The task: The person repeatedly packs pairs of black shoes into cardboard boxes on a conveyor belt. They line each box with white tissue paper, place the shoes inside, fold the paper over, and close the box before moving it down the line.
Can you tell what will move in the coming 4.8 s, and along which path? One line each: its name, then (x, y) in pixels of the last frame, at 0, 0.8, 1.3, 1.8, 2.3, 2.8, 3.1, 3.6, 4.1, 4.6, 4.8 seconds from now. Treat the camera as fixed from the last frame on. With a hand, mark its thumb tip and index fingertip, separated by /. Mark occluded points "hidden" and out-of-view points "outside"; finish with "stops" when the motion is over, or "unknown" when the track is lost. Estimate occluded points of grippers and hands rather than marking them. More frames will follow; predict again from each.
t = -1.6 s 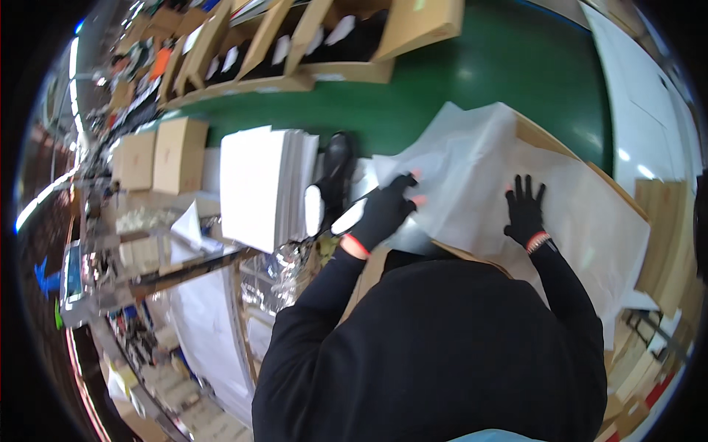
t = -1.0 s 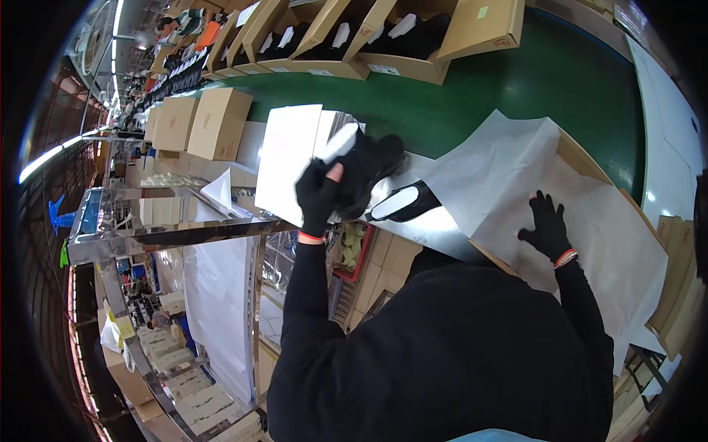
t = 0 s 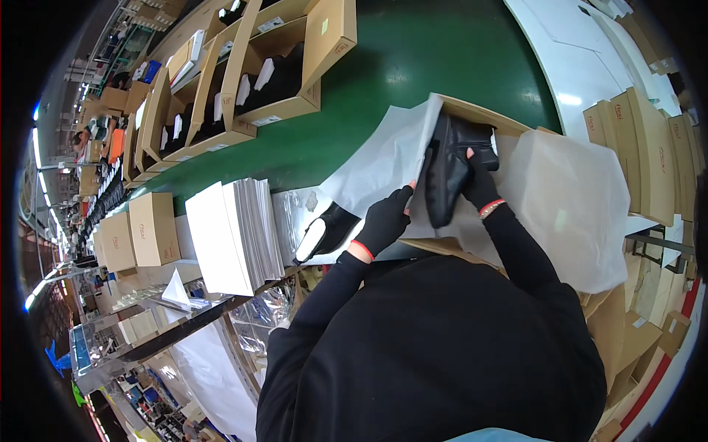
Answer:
brown cardboard shoe box: (503, 188) (503, 188) (503, 188) (503, 188) (503, 188) (503, 188) (503, 188) (503, 188) (503, 188) (503, 188) (517, 201)
white tissue paper: (487, 193) (500, 196) (500, 215) (500, 215) (500, 215) (500, 215) (500, 215) (570, 208) (501, 193) (472, 188) (479, 202)
black ankle boot: (456, 164) (482, 140) hidden hidden hidden hidden hidden hidden hidden hidden hidden
black ankle boot: (326, 232) (326, 232) (326, 232) (326, 232) (326, 232) (326, 232) (351, 220) (402, 193) hidden hidden hidden
white paper divider sheet: (217, 238) (217, 238) (217, 238) (223, 241) (372, 169) (474, 180) (479, 184) (479, 184) (479, 184) (479, 184) hidden
left hand: (406, 215)/(411, 182) (467, 219)/(479, 193) (358, 209)/(359, 196) (205, 246)/(191, 252) (315, 166)/(313, 141) (447, 178)/(439, 144) (409, 202)/(406, 152) (378, 200)/(385, 170) (476, 157)/(477, 140) (439, 203)/(446, 168) (502, 171)/(503, 134)
right hand: (471, 153)/(456, 152) (519, 178)/(508, 172) (496, 219)/(495, 191) (431, 227)/(424, 201) (502, 218)/(510, 192) (583, 247)/(604, 238) (579, 243)/(597, 240) (595, 245)/(607, 242) (482, 223)/(488, 193) (596, 222)/(611, 219) (599, 242)/(600, 241)

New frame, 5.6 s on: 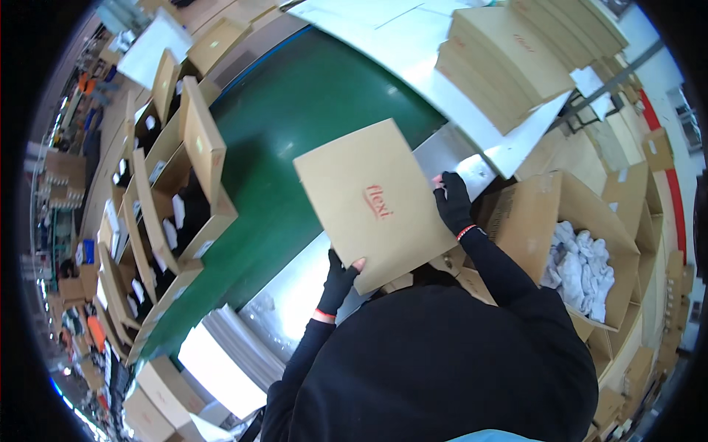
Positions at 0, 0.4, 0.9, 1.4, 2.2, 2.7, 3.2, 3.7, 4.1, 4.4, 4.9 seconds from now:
brown cardboard shoe box: (376, 204) (398, 176) (519, 25) stops
brown cardboard shoe box: (197, 182) (197, 182) (197, 182) (202, 172) (352, 120) (380, 129) (383, 185) stops
black ankle boot: (177, 229) (177, 229) (177, 229) (177, 229) (177, 229) (177, 229) (330, 206) (318, 229) (240, 309) (248, 323) (248, 323)
black ankle boot: (191, 208) (191, 208) (191, 208) (191, 208) (191, 208) (191, 208) (379, 186) (387, 189) (312, 240) (286, 281) (275, 302)
left hand: (362, 262)/(334, 238) (375, 245)/(359, 212) (507, 115)/(494, 85) (236, 159)/(222, 148) (318, 209)/(307, 184) (350, 213)/(353, 204) (370, 229)/(337, 201) (285, 259)/(268, 237) (258, 335)/(226, 328) (254, 379)/(251, 376) outside
right hand: (433, 188)/(434, 181) (482, 188)/(471, 178) (643, 101)/(641, 91) (473, 171)/(469, 164) (437, 205)/(431, 198) (428, 224)/(423, 215) (373, 205)/(376, 171) (398, 168)/(397, 161) (288, 259)/(279, 242) (264, 304)/(255, 294) (256, 337)/(256, 333)

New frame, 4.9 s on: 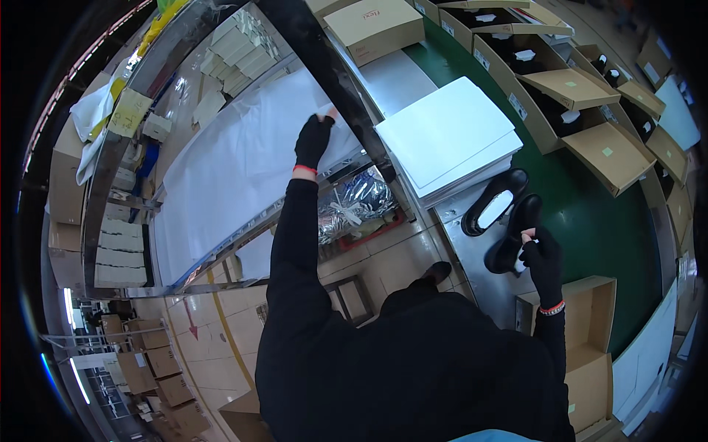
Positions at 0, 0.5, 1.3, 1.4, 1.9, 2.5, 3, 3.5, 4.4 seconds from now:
black ankle boot: (494, 202) (494, 202) (494, 202) (494, 202) (494, 202) (494, 202) (494, 202) (504, 201) (561, 360)
white tissue paper: (243, 177) (354, 178) (582, 344) (574, 350) (572, 373) (567, 359) (562, 347) (568, 353) (552, 391)
left hand: (323, 115)/(320, 126) (446, 245)/(485, 210) (571, 221)/(588, 217) (595, 231)/(608, 230) (589, 293)/(608, 273) (541, 311)/(571, 291) (540, 315)/(570, 291) (488, 216)/(479, 187) (527, 320)/(551, 310)
right hand: (528, 237)/(526, 235) (588, 282)/(565, 260) outside outside outside (540, 362)/(580, 337) (527, 353)/(558, 328) (595, 343)/(602, 336) (562, 364)/(559, 358)

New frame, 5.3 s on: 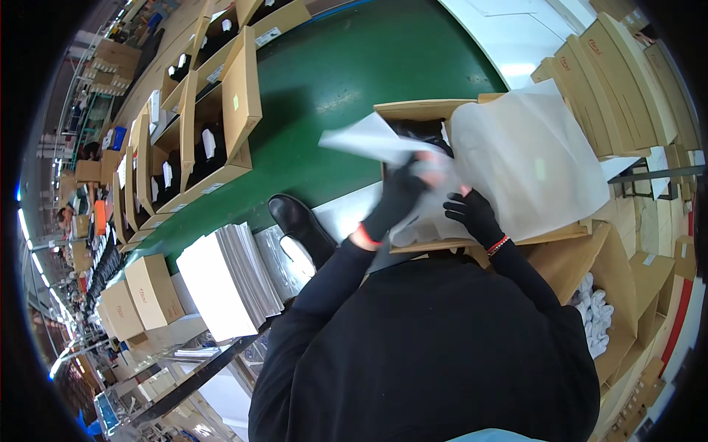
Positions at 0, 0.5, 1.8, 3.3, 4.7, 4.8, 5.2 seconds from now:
brown cardboard shoe box: (476, 171) (476, 171) (476, 171) (476, 171) (495, 183) (502, 181) (461, 170)
black ankle boot: (301, 234) (301, 234) (301, 234) (328, 219) hidden hidden hidden
white tissue paper: (481, 171) (501, 178) (519, 200) (512, 184) (446, 180) (446, 180) hidden
white paper divider sheet: (212, 287) (212, 287) (166, 262) (433, 179) hidden hidden hidden
left hand: (421, 186)/(422, 169) (433, 231)/(425, 199) (156, 273)/(153, 262) (314, 218)/(316, 184) (393, 199)/(390, 184) (382, 192)/(398, 198) (449, 212)/(423, 185)
right hand: (474, 188)/(459, 183) (537, 151)/(555, 131) (480, 191)/(478, 161) (567, 184)/(576, 179) (593, 181)/(604, 182) (604, 195)/(596, 189) (513, 186)/(513, 178)

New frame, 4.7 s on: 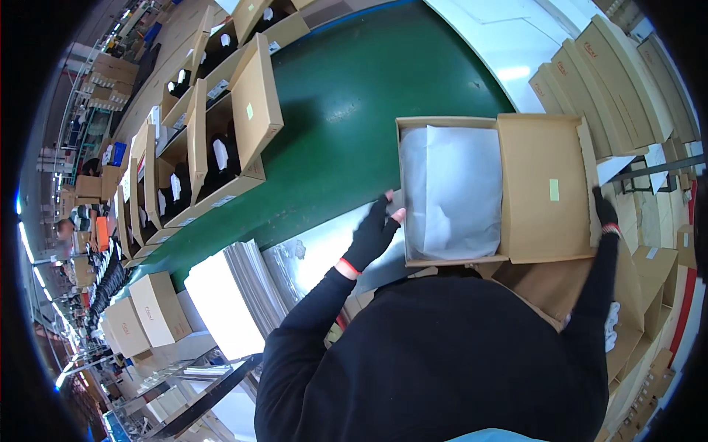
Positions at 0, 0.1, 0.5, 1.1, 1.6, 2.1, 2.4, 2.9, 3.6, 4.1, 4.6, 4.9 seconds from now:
brown cardboard shoe box: (498, 190) (504, 187) (469, 182) (464, 193) (593, 82) (645, 67) stops
brown cardboard shoe box: (277, 22) (277, 22) (277, 22) (277, 22) (277, 22) (277, 22) (277, 22) (277, 22) (298, 18) (405, 62) (443, 166) (445, 173)
black ankle boot: hidden hidden hidden hidden hidden hidden hidden (250, 34) (250, 34) (250, 34) (384, 170) (385, 162)
black ankle boot: (271, 17) (271, 17) (271, 17) (271, 17) (271, 17) (271, 17) (271, 17) (271, 17) (271, 17) (271, 17) (421, 183) (420, 174)
left hand: (404, 214)/(399, 199) (392, 207)/(407, 212) (458, 223)/(430, 197) (420, 221)/(415, 202) (554, 85)/(564, 92) (645, 130)/(630, 115) (458, 169)/(444, 139) (345, 214)/(325, 196) (350, 239)/(344, 230) (340, 220)/(327, 206) (418, 203)/(397, 168) (411, 203)/(396, 181)
right hand: (593, 181)/(604, 181) (604, 194)/(597, 189) (517, 194)/(516, 185) (502, 221)/(492, 218) (694, 194)/(673, 144) (644, 165)/(638, 151) (571, 167)/(567, 164) (375, 78)/(375, 64) (310, 27)/(302, 23) (413, 104)/(401, 95) (443, 241)/(433, 233) (436, 251)/(422, 234)

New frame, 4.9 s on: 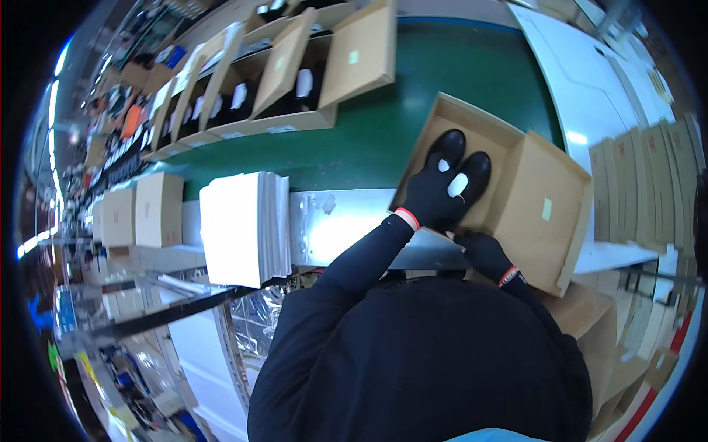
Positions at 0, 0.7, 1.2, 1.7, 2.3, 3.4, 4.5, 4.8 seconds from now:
brown cardboard shoe box: (498, 190) (464, 189) (475, 201) stops
black ankle boot: (442, 160) (313, 204) (313, 211) (313, 211) hidden hidden (305, 215) (280, 219)
black ankle boot: (467, 186) (344, 210) stops
white tissue paper: hidden (202, 383) (211, 383) (209, 365) (297, 285) (454, 210) (479, 204) (479, 207)
left hand: (457, 203)/(452, 178) (313, 243)/(305, 232) (207, 311)/(209, 319) (189, 356)/(187, 346) (303, 240)/(285, 213) (377, 185)/(366, 161) (320, 259)/(282, 237) (237, 203)/(239, 187)
right hand: (458, 256)/(452, 236) (455, 251)/(442, 235) (453, 244)/(444, 232) (449, 219)/(447, 220) (531, 134)/(527, 121) (612, 232)/(624, 202) (458, 199)/(468, 169) (461, 203)/(460, 171)

